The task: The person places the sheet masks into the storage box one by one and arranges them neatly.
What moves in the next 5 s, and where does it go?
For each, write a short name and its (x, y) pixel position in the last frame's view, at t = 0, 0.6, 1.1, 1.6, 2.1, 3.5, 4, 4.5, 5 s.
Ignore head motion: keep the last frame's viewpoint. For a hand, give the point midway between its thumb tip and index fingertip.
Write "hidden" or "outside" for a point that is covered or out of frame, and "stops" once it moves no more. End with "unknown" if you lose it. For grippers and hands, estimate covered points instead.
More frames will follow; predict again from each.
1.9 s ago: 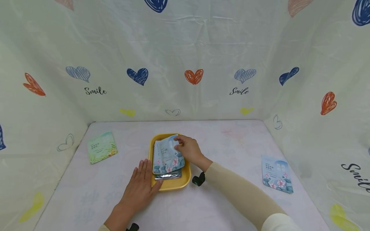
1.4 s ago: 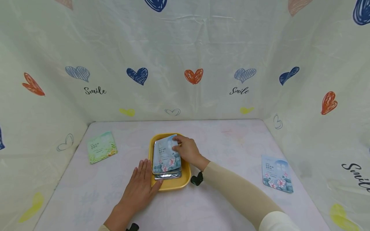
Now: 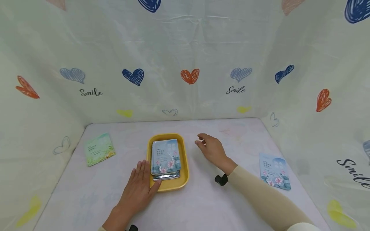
blue floral sheet mask packet: (274, 171) (274, 171) (274, 169) (253, 160) (222, 149) (205, 149) (205, 148) (206, 146) (205, 144)
right hand: (195, 140) (249, 154) (274, 169) (253, 160) (221, 150) (204, 145) (203, 145) (205, 139) (208, 132)

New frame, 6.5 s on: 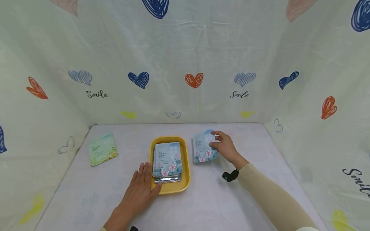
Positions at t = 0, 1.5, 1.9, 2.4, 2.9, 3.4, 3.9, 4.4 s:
blue floral sheet mask packet: (205, 147) (172, 152) (171, 155) (167, 157) (166, 157) (167, 160) stops
right hand: (209, 138) (177, 144) (174, 148) (171, 150) (171, 149) (179, 146) (188, 155) (182, 168)

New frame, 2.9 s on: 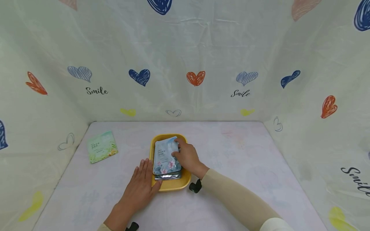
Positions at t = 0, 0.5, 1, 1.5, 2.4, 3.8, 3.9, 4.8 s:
green sheet mask packet: (103, 148) (103, 148) (103, 148) (103, 148) (103, 148) (125, 156) (128, 160) (132, 171)
right hand: (171, 148) (179, 144) (188, 153) (182, 166) unknown

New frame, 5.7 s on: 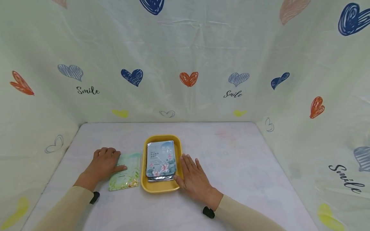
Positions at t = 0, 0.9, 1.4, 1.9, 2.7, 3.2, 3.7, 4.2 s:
green sheet mask packet: (125, 171) (126, 171) (125, 169) (126, 161) (124, 166) (123, 166) (120, 163) (116, 157)
left hand: (118, 163) (119, 162) (121, 159) (118, 148) (113, 157) (111, 159) (108, 156) (104, 149)

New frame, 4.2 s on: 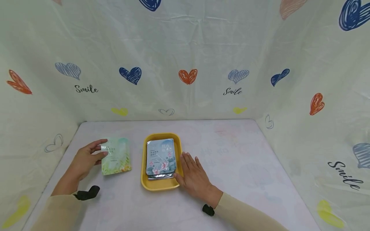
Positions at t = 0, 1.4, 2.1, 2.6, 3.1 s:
green sheet mask packet: (116, 156) (161, 148) (162, 154) (162, 155) hidden
left hand: (104, 148) (152, 138) (151, 146) (150, 145) unknown

